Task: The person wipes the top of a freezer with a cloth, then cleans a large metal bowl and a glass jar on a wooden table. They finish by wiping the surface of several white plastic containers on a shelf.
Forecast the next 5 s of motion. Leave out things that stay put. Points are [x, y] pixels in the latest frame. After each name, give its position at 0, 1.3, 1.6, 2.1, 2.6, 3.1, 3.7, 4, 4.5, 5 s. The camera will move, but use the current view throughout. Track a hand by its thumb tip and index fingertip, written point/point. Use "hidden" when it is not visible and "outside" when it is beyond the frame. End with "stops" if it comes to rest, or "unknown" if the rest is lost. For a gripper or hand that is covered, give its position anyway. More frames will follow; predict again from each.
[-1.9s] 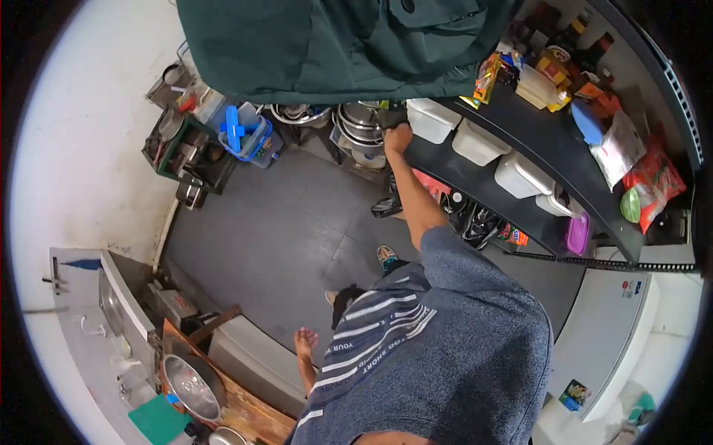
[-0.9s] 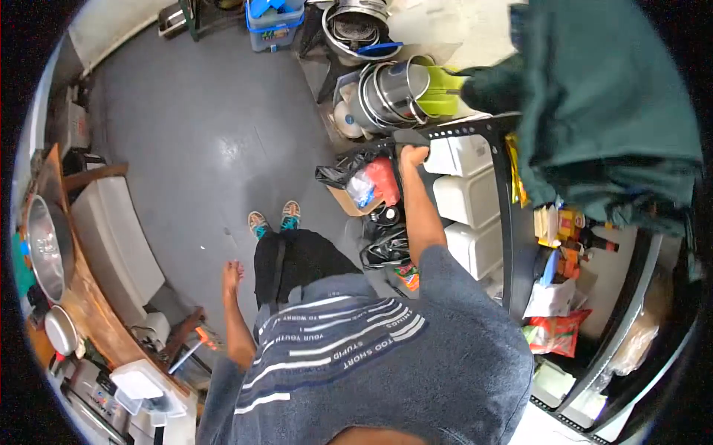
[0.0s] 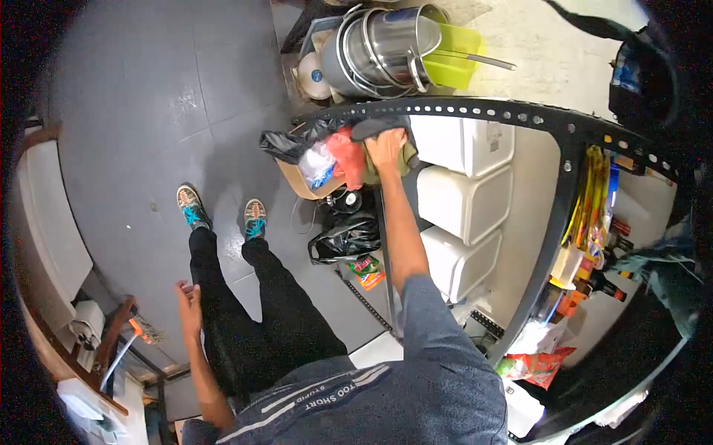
olive green and gray cloth: [387, 145] [389, 196] [390, 214] [389, 181] [394, 185] [406, 191] [407, 193] [396, 172] [400, 155] [420, 117]
white lidded plastic container with barcode label: [462, 141] [462, 141] [462, 141] [462, 141] [462, 141] [470, 135] [471, 143] [480, 159] [482, 163] [488, 153]
left hand: [194, 287]/[187, 282] [258, 326]/[233, 318] [265, 325]/[240, 318] [268, 324]/[244, 319] [253, 309]/[234, 305] [476, 140]/[428, 110] [456, 143]/[424, 115] [470, 166]/[443, 130] [479, 172]/[473, 158] [484, 170]/[480, 169]
right hand: [369, 142]/[388, 132] [397, 184]/[408, 179] [395, 193]/[406, 186] [404, 158]/[418, 159] [405, 164]/[421, 160] [403, 162]/[417, 157] [398, 161]/[410, 158] [410, 175]/[418, 172] [409, 128]/[416, 129] [423, 84]/[431, 79]

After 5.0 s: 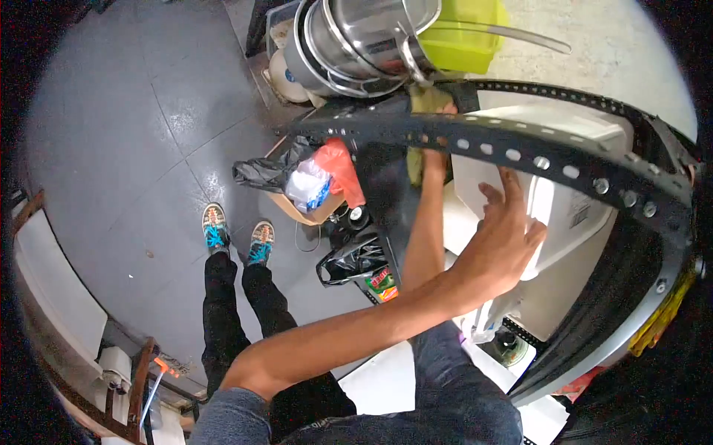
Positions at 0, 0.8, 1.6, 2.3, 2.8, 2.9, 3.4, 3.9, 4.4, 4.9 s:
olive green and gray cloth: [427, 125] [446, 129] [419, 175] [399, 224] [384, 223] [396, 213] [373, 184] [395, 229] [388, 208] [404, 258]
white lidded plastic container with barcode label: [535, 189] [554, 174] [532, 189] [516, 168] [485, 144] [489, 140] [483, 131] stops
left hand: [532, 228]/[524, 219] [549, 219]/[556, 183] [526, 217]/[521, 199] [523, 192]/[517, 187] [507, 159]/[452, 122] [516, 156]/[459, 124] [466, 214]/[429, 179] [524, 222]/[474, 176] [510, 213]/[471, 174] [288, 284]/[288, 270]
right hand: [426, 75]/[436, 64] [444, 129]/[459, 120] [427, 184]/[433, 166] [378, 233]/[396, 211] [373, 240]/[396, 218] [364, 244]/[392, 219] [370, 205]/[384, 180] [379, 254]/[403, 241] [375, 213]/[385, 182] [408, 274]/[421, 256]

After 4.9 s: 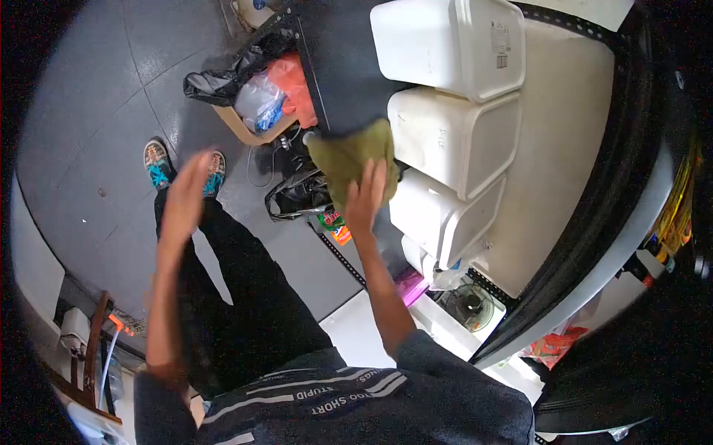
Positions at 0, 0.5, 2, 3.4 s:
olive green and gray cloth: [352, 164] [347, 162] [373, 247] [381, 261]
left hand: [205, 161]/[212, 156] [208, 286]/[181, 272] [245, 323]/[218, 319] [244, 321]/[218, 318]
right hand: [356, 184]/[372, 162] [357, 168]/[379, 152] [397, 232]/[414, 226] [384, 267]/[400, 255]

